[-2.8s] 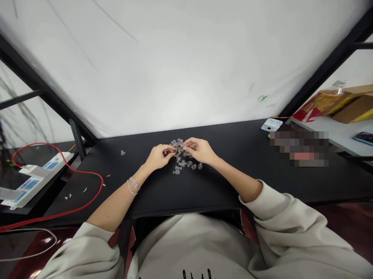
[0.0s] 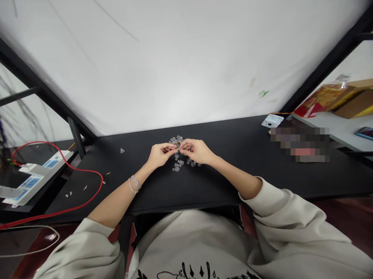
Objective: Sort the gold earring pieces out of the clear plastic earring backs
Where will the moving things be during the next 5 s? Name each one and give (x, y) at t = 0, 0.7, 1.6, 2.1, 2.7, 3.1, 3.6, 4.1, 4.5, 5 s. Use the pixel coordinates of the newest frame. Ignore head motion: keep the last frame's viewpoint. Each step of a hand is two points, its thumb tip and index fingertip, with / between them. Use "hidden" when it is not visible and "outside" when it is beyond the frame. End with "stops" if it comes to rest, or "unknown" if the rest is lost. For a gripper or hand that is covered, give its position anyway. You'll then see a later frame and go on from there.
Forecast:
small gold earring piece: hidden hidden hidden hidden (166, 148) (172, 146) (176, 148) stops
left hand: (178, 151)/(177, 148) (177, 150)/(176, 150) (166, 150)/(169, 146) (166, 150)/(169, 146) (164, 150)/(169, 146) (172, 146)/(171, 143) (177, 150)/(176, 144) stops
right hand: (181, 151)/(181, 150) (180, 152)/(181, 151) (181, 154)/(178, 151) (179, 158)/(176, 156) (181, 151)/(180, 149) (181, 150)/(181, 147) (180, 151)/(179, 148) (177, 152)/(179, 151) (177, 150)/(178, 150) (177, 148)/(179, 150)

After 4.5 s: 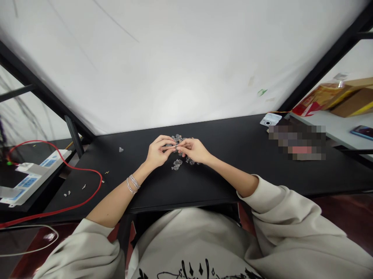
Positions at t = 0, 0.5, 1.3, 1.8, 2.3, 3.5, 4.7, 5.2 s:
clear plastic earring back: hidden hidden hidden hidden hidden (179, 162) (176, 162) (177, 148)
left hand: (176, 149)/(176, 145) (176, 148)/(176, 143) (175, 146)/(175, 142) (172, 144)/(174, 143) (167, 145)/(168, 140) (169, 149)/(171, 144) (170, 148)/(173, 141) (174, 148)/(174, 141)
right hand: (176, 149)/(178, 149) (176, 147)/(178, 149) (176, 146)/(179, 146) (178, 142)/(177, 140) (181, 145)/(178, 141) (181, 154)/(179, 150) (178, 162)/(175, 162) (178, 150)/(178, 147)

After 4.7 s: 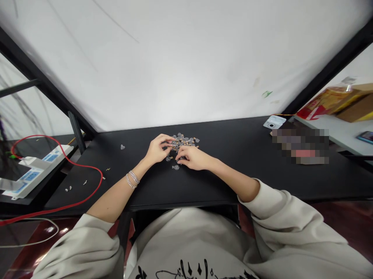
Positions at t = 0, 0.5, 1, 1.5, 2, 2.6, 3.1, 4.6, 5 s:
clear plastic earring back: (177, 161) (179, 147) stops
left hand: (172, 148)/(175, 140) (176, 147)/(176, 140) (178, 149)/(178, 141) (177, 147)/(178, 142) (176, 145)/(176, 141) (174, 149)/(178, 138) (175, 152)/(183, 143) stops
right hand: (179, 162)/(176, 162) (179, 150)/(179, 146) (179, 151)/(181, 149) (178, 151)/(182, 149) (178, 151)/(183, 149) (179, 151)/(183, 148) (179, 152)/(181, 150) (179, 153)/(180, 150) (178, 153)/(179, 149)

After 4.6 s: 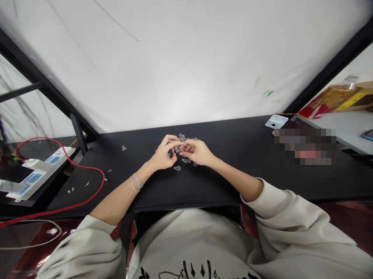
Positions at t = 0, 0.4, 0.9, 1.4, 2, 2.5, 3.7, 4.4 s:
right hand: (180, 153)/(181, 150) (180, 154)/(180, 149) (181, 151)/(184, 148) (180, 151)/(185, 149) (180, 152)/(185, 152) (181, 152)/(185, 152) (184, 148)/(185, 142) (184, 148)/(185, 142)

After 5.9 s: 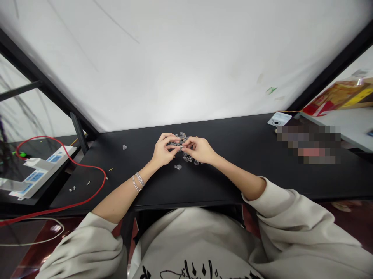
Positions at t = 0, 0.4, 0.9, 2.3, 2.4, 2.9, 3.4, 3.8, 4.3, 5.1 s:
thin metal pin: hidden hidden (190, 138) (186, 141) (187, 141) (186, 142) (184, 144) (185, 144) (183, 138) (191, 120)
left hand: (181, 148)/(181, 141) (182, 147)/(180, 140) (172, 139)/(168, 134) (176, 144)/(173, 134) (167, 138)/(169, 133) (163, 142)/(165, 134) (169, 146)/(165, 134) (169, 149)/(165, 134) (166, 137)/(162, 126) (169, 100)/(150, 82)
right hand: (183, 149)/(183, 148) (183, 148)/(184, 147) (191, 140)/(193, 139) (188, 144)/(189, 143) (187, 144)/(189, 143) (186, 145)/(188, 144) (185, 147)/(186, 145) (185, 146)/(186, 144) (184, 138)/(182, 139) (163, 121)/(167, 124)

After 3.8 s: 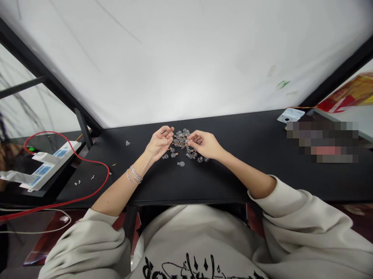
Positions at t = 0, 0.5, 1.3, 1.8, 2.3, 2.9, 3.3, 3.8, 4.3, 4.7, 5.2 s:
thin metal pin: (188, 140) (186, 134) (195, 110) (197, 110) (198, 109) (200, 110) (200, 110) (189, 115) (193, 131) (189, 138) (186, 142)
left hand: (171, 145)/(167, 130) (168, 132)/(164, 121) (169, 82)/(148, 64) (170, 94)/(145, 73) (167, 95)/(143, 77) (166, 67)/(160, 70) (166, 55)/(166, 63) (169, 119)/(174, 115) (161, 142)/(164, 138) (165, 141)/(166, 142) (165, 144)/(170, 142)
right hand: (188, 143)/(189, 141) (187, 134)/(185, 135) (163, 110)/(168, 115) (167, 112)/(171, 118) (167, 108)/(167, 116) (168, 109)/(172, 117) (170, 110)/(169, 115) (185, 110)/(192, 125) (196, 131)/(191, 131) (189, 140)/(187, 137) (187, 143)/(186, 143)

